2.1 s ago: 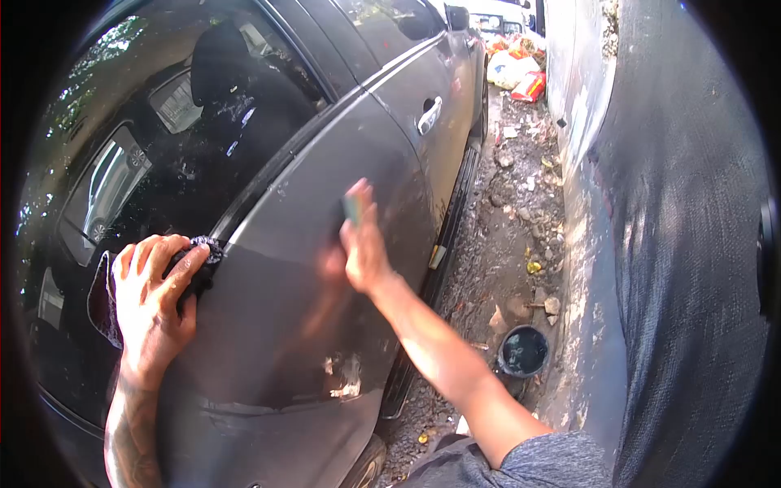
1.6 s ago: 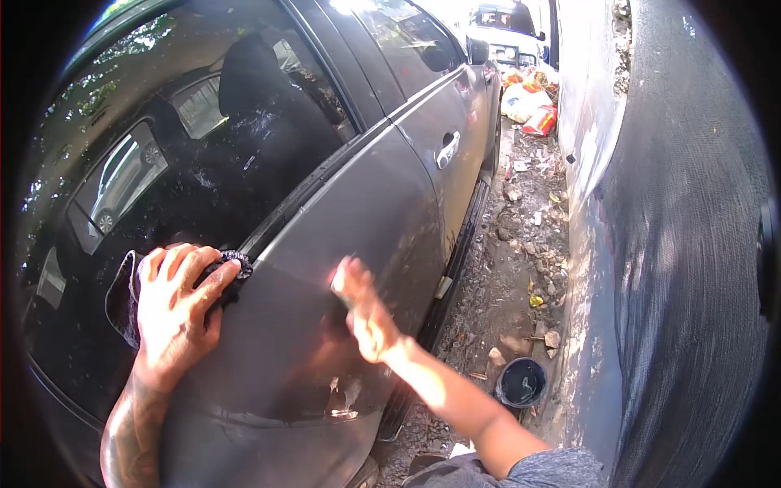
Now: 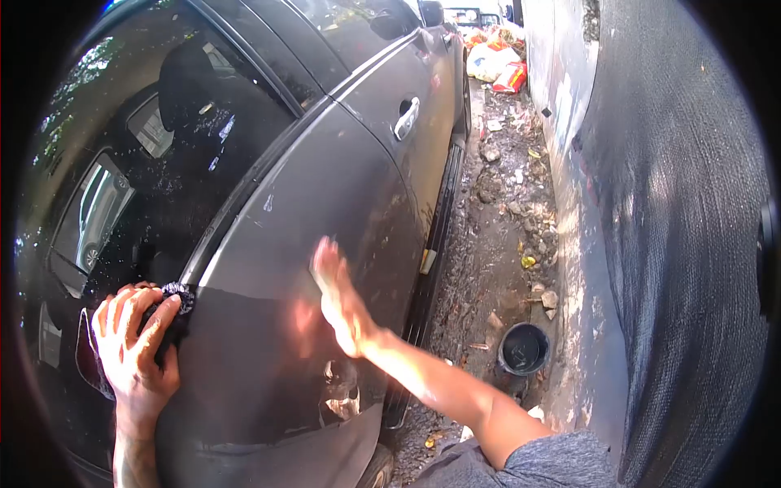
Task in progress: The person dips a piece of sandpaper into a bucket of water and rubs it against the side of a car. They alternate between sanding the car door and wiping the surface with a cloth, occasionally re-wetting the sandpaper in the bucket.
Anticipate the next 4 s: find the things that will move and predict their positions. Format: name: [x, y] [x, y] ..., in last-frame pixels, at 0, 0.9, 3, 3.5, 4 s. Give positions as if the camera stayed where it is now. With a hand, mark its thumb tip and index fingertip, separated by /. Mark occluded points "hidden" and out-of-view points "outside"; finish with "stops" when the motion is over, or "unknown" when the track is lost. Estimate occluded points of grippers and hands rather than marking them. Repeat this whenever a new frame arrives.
gray-green sandpaper pad: [317, 268] [367, 218] [344, 250] [330, 280] [348, 274]
dark wet cloth: [126, 329] [129, 329] [141, 337] [147, 339] [150, 342]
left hand: [159, 342]/[166, 296] [156, 346]/[167, 300] [172, 336]/[161, 343] stops
right hand: [333, 275]/[321, 241] [351, 244]/[354, 218] [330, 286]/[333, 251] [339, 283]/[347, 246] [360, 285]/[356, 259]

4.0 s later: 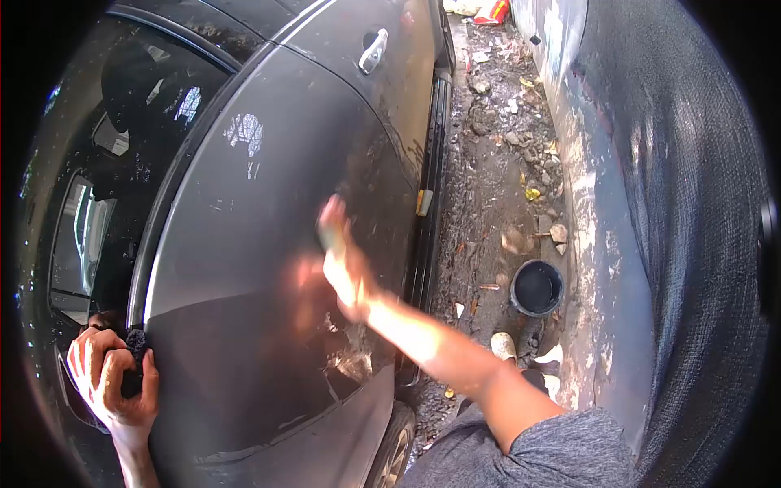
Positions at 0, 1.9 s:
left hand: [138, 350]/[127, 367] [133, 367]/[123, 378]
right hand: [341, 244]/[333, 214] [299, 309]/[290, 264]

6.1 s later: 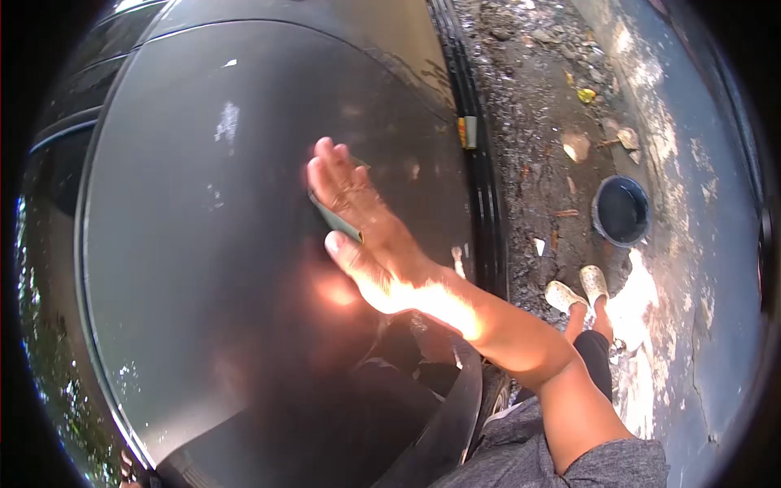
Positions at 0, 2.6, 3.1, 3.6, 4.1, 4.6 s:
gray-green sandpaper pad: [334, 215] hidden hidden [288, 224] hidden hidden
dark wet cloth: hidden hidden hidden hidden outside [152, 482]

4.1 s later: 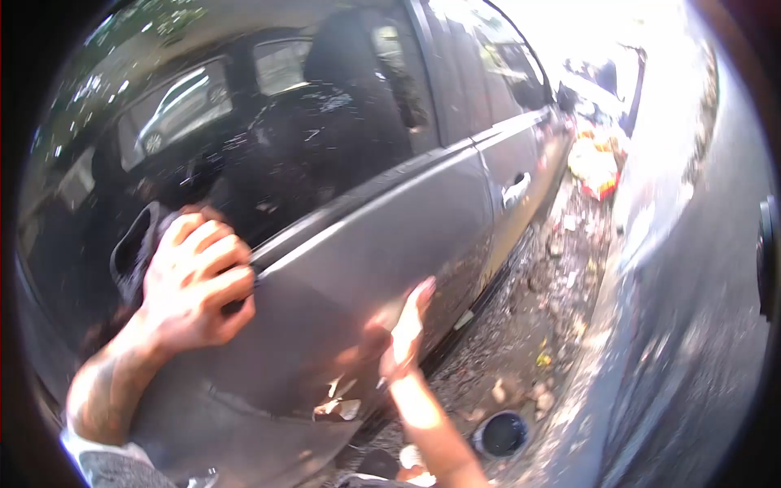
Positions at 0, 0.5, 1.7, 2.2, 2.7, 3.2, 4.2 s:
gray-green sandpaper pad: hidden hidden [441, 320] [406, 366] [393, 382] [411, 357] [410, 336]
dark wet cloth: [165, 254] [170, 243] [160, 260] [170, 268] [187, 275] [187, 275] [182, 269]
right hand: [399, 317]/[426, 281] [392, 337]/[416, 293] [426, 325]/[441, 308] [399, 366]/[412, 346] [406, 366]/[405, 351] [402, 358]/[416, 347] [399, 344]/[421, 320]

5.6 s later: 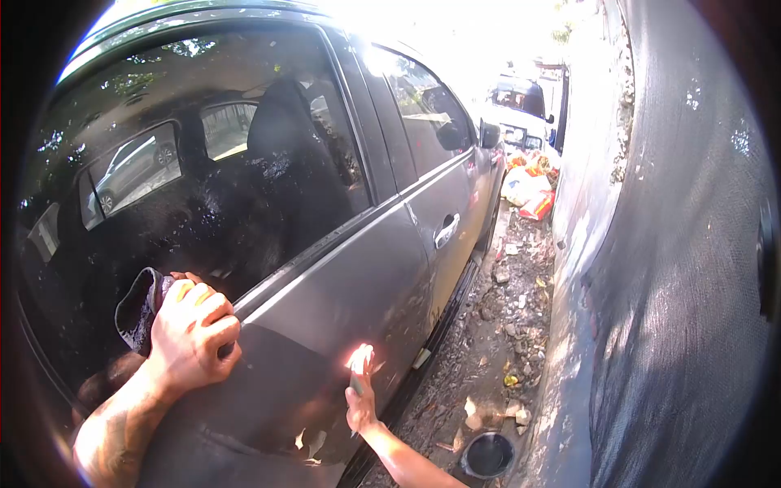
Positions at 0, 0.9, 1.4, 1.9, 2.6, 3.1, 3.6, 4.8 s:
gray-green sandpaper pad: [355, 382] [409, 320] [367, 371] [384, 362] [402, 353] [408, 354] [401, 386] outside
dark wet cloth: [154, 310] [170, 315] [182, 318] [187, 316] [196, 330] [194, 332] [192, 315] [474, 458]
left hand: [227, 340]/[223, 336] [223, 338]/[220, 337] [221, 339]/[219, 338] [218, 340]/[218, 340] [210, 338]/[210, 340] [206, 338]/[208, 340] [192, 310]/[197, 268] [473, 472]/[478, 462]
right hand: [361, 364]/[377, 335] [405, 315]/[400, 310] [372, 365]/[379, 338] unknown

